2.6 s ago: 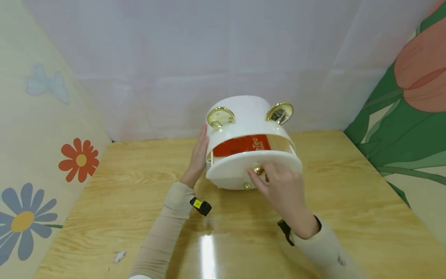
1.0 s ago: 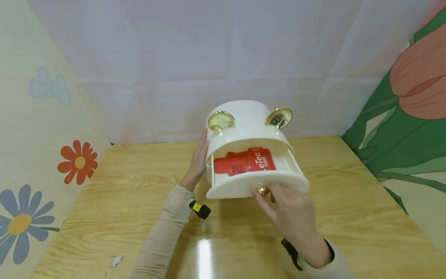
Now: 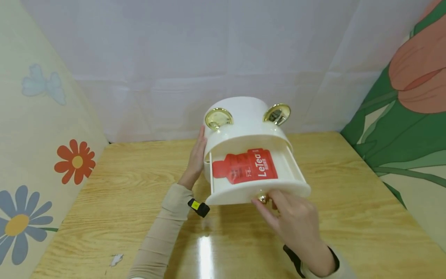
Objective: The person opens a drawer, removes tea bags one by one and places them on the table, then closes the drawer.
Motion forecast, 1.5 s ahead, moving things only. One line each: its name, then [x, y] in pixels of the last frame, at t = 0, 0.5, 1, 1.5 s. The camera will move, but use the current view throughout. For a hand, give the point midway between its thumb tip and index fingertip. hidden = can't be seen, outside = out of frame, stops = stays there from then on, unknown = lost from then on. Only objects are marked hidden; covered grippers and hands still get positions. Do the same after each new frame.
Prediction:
right hand: [272, 204] [276, 206] [278, 175] [275, 170]

